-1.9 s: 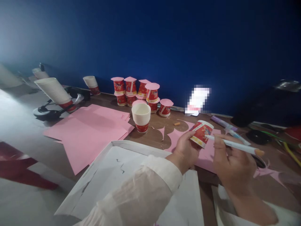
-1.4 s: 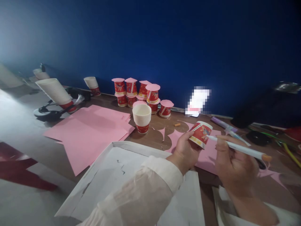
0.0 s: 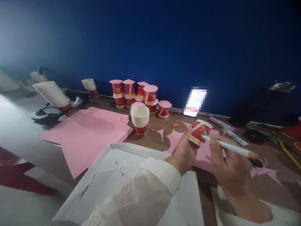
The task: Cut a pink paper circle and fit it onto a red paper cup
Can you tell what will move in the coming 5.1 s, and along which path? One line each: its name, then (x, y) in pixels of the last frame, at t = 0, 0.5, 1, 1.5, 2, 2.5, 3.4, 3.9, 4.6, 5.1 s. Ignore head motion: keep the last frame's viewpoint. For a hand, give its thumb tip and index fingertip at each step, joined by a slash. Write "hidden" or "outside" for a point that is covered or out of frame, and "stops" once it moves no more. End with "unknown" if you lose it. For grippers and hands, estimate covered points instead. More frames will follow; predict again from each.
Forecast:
red paper cup: (200, 132) (201, 133) (196, 133) (212, 142) (220, 141) (205, 131) stops
white marker with orange end: (230, 146) (230, 145) (246, 149) (236, 146) (245, 146) (237, 143) (236, 144) (232, 144) (231, 144) (234, 144)
left hand: (190, 125)/(198, 126) (190, 126)/(199, 126) (184, 124)/(194, 125) (191, 128)/(217, 135) (227, 148)/(224, 144) (206, 138)/(205, 134) (210, 138)/(206, 134) stops
right hand: (213, 141)/(208, 137) (213, 140)/(209, 137) (232, 137)/(229, 134) (226, 130)/(213, 133) (237, 130)/(232, 132) (225, 139)/(217, 135) (222, 138)/(217, 135) (218, 139)/(214, 136) stops

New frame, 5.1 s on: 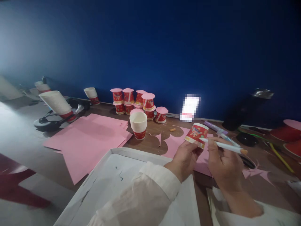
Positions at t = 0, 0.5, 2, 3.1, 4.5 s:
white marker with orange end: (223, 146) (224, 145) (226, 144) (230, 147) (225, 145)

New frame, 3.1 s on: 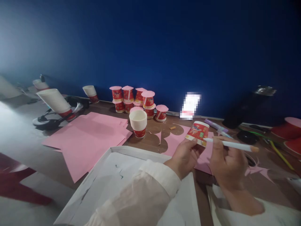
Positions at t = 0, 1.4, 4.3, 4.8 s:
red paper cup: (198, 133) (198, 133) (207, 129) (209, 131)
left hand: (199, 137)/(198, 135) (199, 136)/(199, 134) (208, 137)/(205, 138) (207, 143)/(209, 144)
right hand: (215, 139)/(213, 137) (212, 139)/(210, 138) (216, 134)/(224, 130) (216, 134)/(224, 131)

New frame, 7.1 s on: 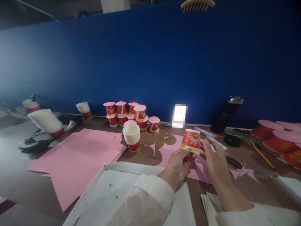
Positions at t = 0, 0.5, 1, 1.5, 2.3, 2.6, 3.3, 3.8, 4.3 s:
red paper cup: (191, 141) (192, 141) (193, 140) (193, 141) (199, 142) (191, 143) (207, 143) (187, 147) (170, 138)
white marker with orange end: (212, 148) (207, 147) (205, 146) (212, 146) (214, 147) (206, 149) (224, 146) (201, 148) (201, 144)
left hand: (190, 148)/(191, 146) (191, 148)/(192, 147) (196, 150)/(194, 149) (189, 146)/(189, 147) (206, 156)/(203, 148) (196, 150)/(194, 146) (188, 146)/(185, 143) (178, 136)/(170, 131) (177, 138)/(171, 127)
right hand: (203, 139)/(205, 138) (197, 139)/(201, 138) (193, 141)/(198, 138) (205, 140)/(206, 137) (201, 141)/(207, 137) (195, 143)/(200, 138) (201, 139)/(216, 136) (184, 148)/(194, 137) (185, 147)/(195, 136)

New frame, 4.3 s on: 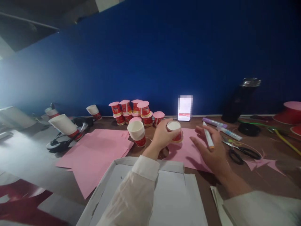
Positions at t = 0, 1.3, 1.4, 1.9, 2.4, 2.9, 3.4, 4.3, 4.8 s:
red paper cup: (174, 132) (176, 138) stops
white marker with orange end: (208, 136) (214, 139) (213, 138) (213, 139) (198, 120) (185, 116) (200, 107) (203, 135) (209, 134)
left hand: (181, 130)/(175, 120) (181, 137)/(175, 126) (181, 137)/(174, 126) (180, 138)/(175, 128) (180, 137)/(175, 129) (180, 138)/(177, 129) (180, 138)/(177, 130) (182, 137)/(176, 128) (183, 136)/(176, 128)
right hand: (191, 139)/(201, 127) (205, 133)/(204, 128) (205, 133)/(204, 128) (205, 133)/(204, 129) (193, 119)/(191, 121) (185, 117)/(188, 119) (195, 108)/(195, 111) (198, 132)/(193, 137) (202, 130)/(197, 132)

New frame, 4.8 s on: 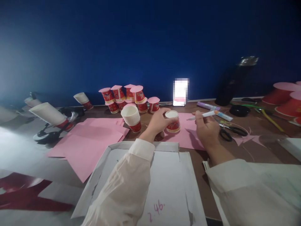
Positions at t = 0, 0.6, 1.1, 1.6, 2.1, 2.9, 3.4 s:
white marker with orange end: (203, 116) (203, 115) (204, 115) (197, 118) (190, 120) (189, 120) (187, 127)
right hand: (197, 111)/(192, 114) (197, 111)/(192, 115) (199, 111)/(193, 115) (193, 113)/(188, 116) (186, 117)/(183, 119) (185, 119)/(184, 123) (184, 126)/(184, 129)

